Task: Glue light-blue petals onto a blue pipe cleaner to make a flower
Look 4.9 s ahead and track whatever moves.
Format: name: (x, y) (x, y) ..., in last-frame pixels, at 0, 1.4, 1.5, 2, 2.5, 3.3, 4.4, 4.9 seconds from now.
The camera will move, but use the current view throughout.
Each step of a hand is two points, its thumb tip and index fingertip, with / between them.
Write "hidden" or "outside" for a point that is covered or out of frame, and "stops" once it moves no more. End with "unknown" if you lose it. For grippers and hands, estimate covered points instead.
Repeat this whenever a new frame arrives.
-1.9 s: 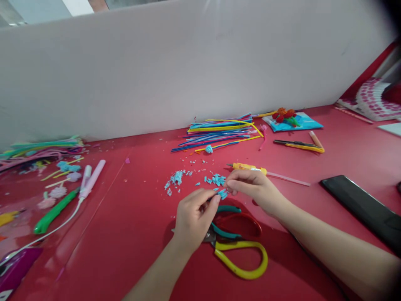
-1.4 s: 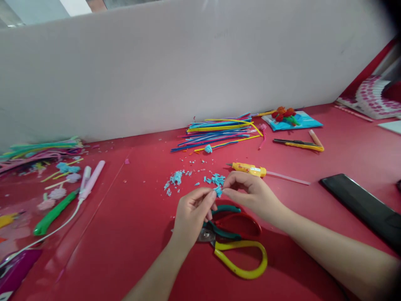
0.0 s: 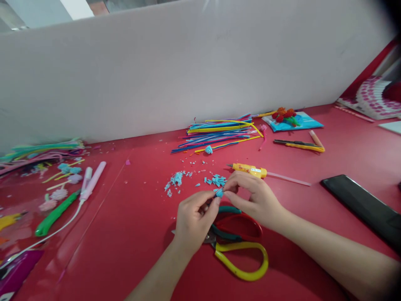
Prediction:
blue pipe cleaner flower with light-blue petals: (219, 193) (223, 222) (223, 224) (223, 228) (197, 196) (197, 193) (197, 194) (228, 217)
yellow hot glue gun: (250, 170) (252, 185) (252, 186) (245, 188) (261, 197) (253, 201) (254, 200) (233, 185)
left hand: (219, 200)/(221, 203) (217, 213)/(225, 230) (219, 216)/(227, 233) (218, 221)/(230, 231) (195, 194)/(204, 204) (194, 192)/(203, 201) (194, 193)/(203, 201) (226, 214)/(229, 226)
right hand: (228, 194)/(228, 199) (235, 215)/(230, 203) (234, 214)/(231, 208) (230, 215)/(225, 207) (244, 215)/(237, 208) (239, 213)/(224, 202) (241, 214)/(232, 214) (230, 187)/(223, 202)

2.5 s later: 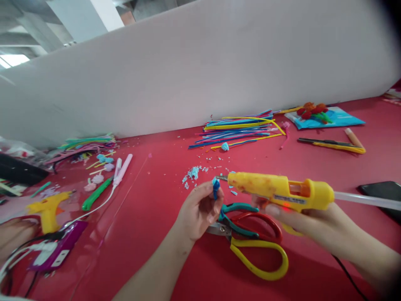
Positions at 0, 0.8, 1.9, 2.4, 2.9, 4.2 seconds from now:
blue pipe cleaner flower with light-blue petals: (216, 188) (215, 185) (215, 186) (246, 211) (229, 201) (245, 221)
yellow hot glue gun: (285, 193) (277, 196) (277, 196) (253, 180) (229, 179) (244, 196)
left hand: (213, 186)/(222, 196) (213, 184)/(220, 193) (212, 184)/(221, 193) (244, 208)/(247, 220) (227, 200)/(231, 209) (242, 220)/(245, 230)
right hand: (264, 210)/(257, 203) (260, 206)/(243, 195) (262, 208)/(251, 208) (250, 181)/(241, 196) (260, 194)/(260, 176) (249, 217)/(235, 205)

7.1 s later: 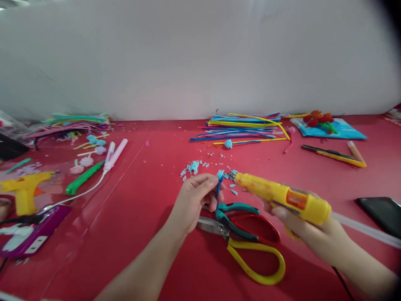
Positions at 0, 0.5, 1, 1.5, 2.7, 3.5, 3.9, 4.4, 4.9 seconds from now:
blue pipe cleaner flower with light-blue petals: (219, 181) (221, 179) (223, 180) (223, 182) (232, 185) (232, 185) (232, 188) (232, 188) (229, 185)
yellow hot glue gun: (286, 200) (272, 168) stops
left hand: (217, 178)/(223, 189) (218, 177)/(227, 185) (221, 180)/(227, 190) (221, 179)/(229, 188) (230, 187)/(234, 204) (230, 192)/(234, 200) (229, 197)/(236, 193) (228, 198)/(235, 191) (226, 190)/(234, 195)
right hand: (272, 208)/(268, 210) (266, 174)/(277, 184) (250, 187)/(250, 186) (231, 189)/(231, 188) (237, 181)/(238, 185) (243, 180)/(242, 179) (243, 193)/(241, 189) (243, 190)/(241, 191) (254, 173)/(256, 177)

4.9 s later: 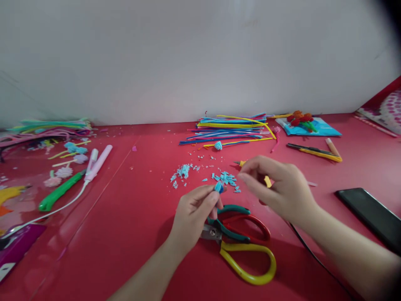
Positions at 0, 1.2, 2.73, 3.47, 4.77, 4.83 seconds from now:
yellow hot glue gun: (258, 171) (266, 175) (267, 188) (263, 193) (259, 168) (259, 168)
left hand: (216, 194)/(225, 199) (213, 187)/(222, 189) (213, 186)/(220, 201) (213, 186)/(217, 196) (213, 185)/(221, 190) (214, 185)/(221, 193)
right hand: (242, 176)/(244, 179) (260, 198)/(257, 196) (260, 197)/(263, 209) (257, 202)/(256, 202) (227, 185)/(224, 189) (231, 184)/(226, 187)

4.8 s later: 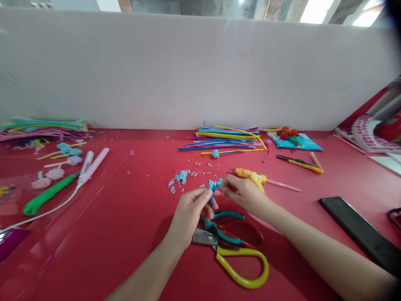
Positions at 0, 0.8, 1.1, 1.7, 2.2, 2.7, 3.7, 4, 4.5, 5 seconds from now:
blue pipe cleaner flower with light-blue petals: (212, 189) (219, 196) (223, 198) (225, 200) (223, 199) (225, 202) (219, 197) (217, 195) (213, 191) (214, 192)
yellow hot glue gun: (253, 176) (253, 176) (253, 176) (253, 176) (253, 176) (253, 176) (253, 176) (254, 179) (262, 170) (274, 200)
small light-blue petal: (221, 181) (226, 193) (228, 199) (227, 201) hidden hidden hidden hidden hidden hidden
left hand: (213, 190)/(219, 197) (218, 195)/(222, 203) (223, 200)/(225, 214) (225, 204)/(227, 221) (224, 205)/(226, 217) (225, 209)/(224, 218) (218, 202)/(225, 205) (217, 199)/(224, 202) (212, 193)/(220, 200) (214, 195)/(219, 203)
right hand: (227, 190)/(223, 193) (233, 197)/(235, 201) (235, 196)/(234, 200) (234, 197)/(234, 201) (238, 196)/(236, 198) (237, 205)/(236, 208) (252, 182)/(264, 192) (252, 186)/(264, 191) (262, 180)/(257, 184) (264, 211)/(260, 218)

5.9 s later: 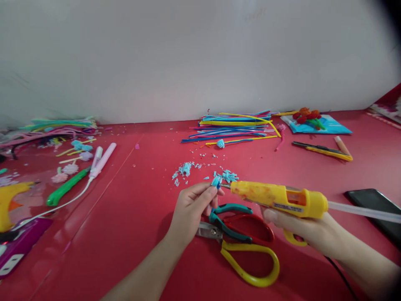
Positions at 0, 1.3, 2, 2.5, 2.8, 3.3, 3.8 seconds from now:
blue pipe cleaner flower with light-blue petals: (217, 183) (213, 181) (214, 178) (216, 180) (218, 182) (227, 192) (229, 193)
yellow hot glue gun: (283, 201) (280, 205) (262, 169) (253, 168) stops
small light-blue petal: hidden hidden hidden hidden (241, 188) (235, 194) (240, 196)
left hand: (215, 188)/(223, 193) (213, 185)/(221, 190) (213, 184)/(220, 187) (216, 185)/(222, 195) (217, 186)/(225, 192) (225, 193)/(234, 204) (228, 195)/(235, 209)
right hand: (266, 216)/(268, 220) (260, 211)/(258, 205) (263, 171)/(273, 184) (241, 189)/(240, 193) (244, 188)/(242, 190) (237, 192)/(238, 193) (243, 193)/(245, 195)

